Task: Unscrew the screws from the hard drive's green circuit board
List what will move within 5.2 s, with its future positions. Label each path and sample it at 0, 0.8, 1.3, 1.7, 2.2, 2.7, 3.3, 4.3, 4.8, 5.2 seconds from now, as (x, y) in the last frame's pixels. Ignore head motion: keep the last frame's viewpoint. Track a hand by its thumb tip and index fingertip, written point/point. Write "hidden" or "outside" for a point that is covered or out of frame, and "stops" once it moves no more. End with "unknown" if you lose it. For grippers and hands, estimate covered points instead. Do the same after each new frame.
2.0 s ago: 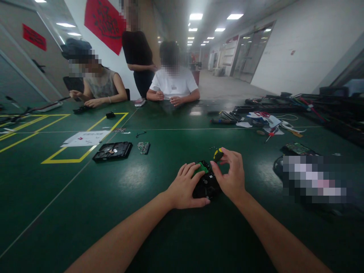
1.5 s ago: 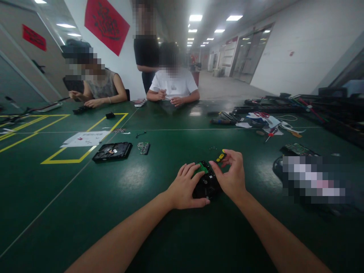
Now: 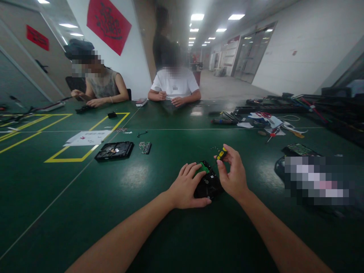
yellow and black screwdriver: (221, 155) (218, 157) (225, 157) (221, 155) (220, 153) (217, 151) stops
left hand: (211, 206)/(207, 172) (210, 205)/(207, 172) (210, 205)/(208, 172) (210, 205)/(209, 172) (210, 204)/(209, 172) (210, 201)/(208, 172) (212, 195)/(207, 168) stops
right hand: (219, 161)/(223, 146) (217, 161)/(221, 147) (219, 160)/(224, 145) (220, 161)/(223, 145) (221, 155)/(220, 145) (214, 140)/(217, 144) (220, 143)/(213, 144) (216, 143)/(212, 144) (211, 146)/(215, 147) (212, 153)/(206, 150)

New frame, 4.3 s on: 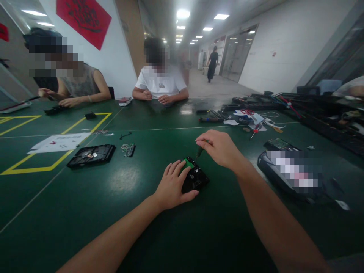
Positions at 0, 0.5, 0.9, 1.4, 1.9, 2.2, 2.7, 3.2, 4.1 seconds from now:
right hand: (199, 142)/(196, 143) (195, 145)/(200, 146) (197, 152)/(190, 150) (197, 155)/(192, 149) (195, 155)/(192, 153) (195, 154)/(194, 151) (195, 156)/(192, 151) (198, 150)/(197, 147) (194, 149)/(198, 146)

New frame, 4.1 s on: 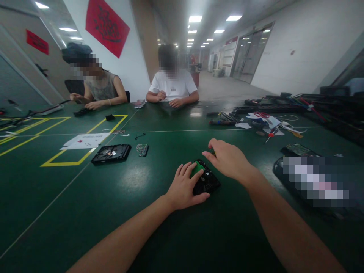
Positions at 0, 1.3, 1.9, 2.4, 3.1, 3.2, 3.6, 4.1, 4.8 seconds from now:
yellow and black screwdriver: (213, 154) (212, 153) (213, 156) (215, 155) (209, 149) (209, 148) (209, 151) (207, 150) (214, 149)
right hand: (206, 151)/(210, 148) (210, 156)/(207, 153) (213, 157)/(211, 156) (213, 158)/(209, 154) (208, 151)/(208, 143) (205, 148)/(208, 143) (207, 146)/(204, 140) (206, 150)/(200, 146) (210, 144)/(208, 145)

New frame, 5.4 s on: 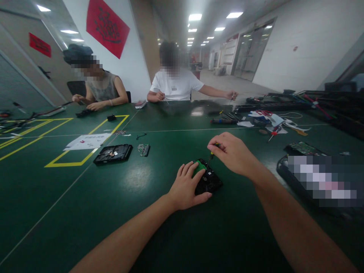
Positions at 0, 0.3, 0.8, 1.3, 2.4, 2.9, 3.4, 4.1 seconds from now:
right hand: (210, 145)/(210, 149) (215, 146)/(210, 144) (217, 149)/(209, 144) (215, 149)/(208, 146) (215, 148)/(210, 145) (214, 149)/(209, 146) (212, 148)/(208, 148) (210, 148)/(207, 150)

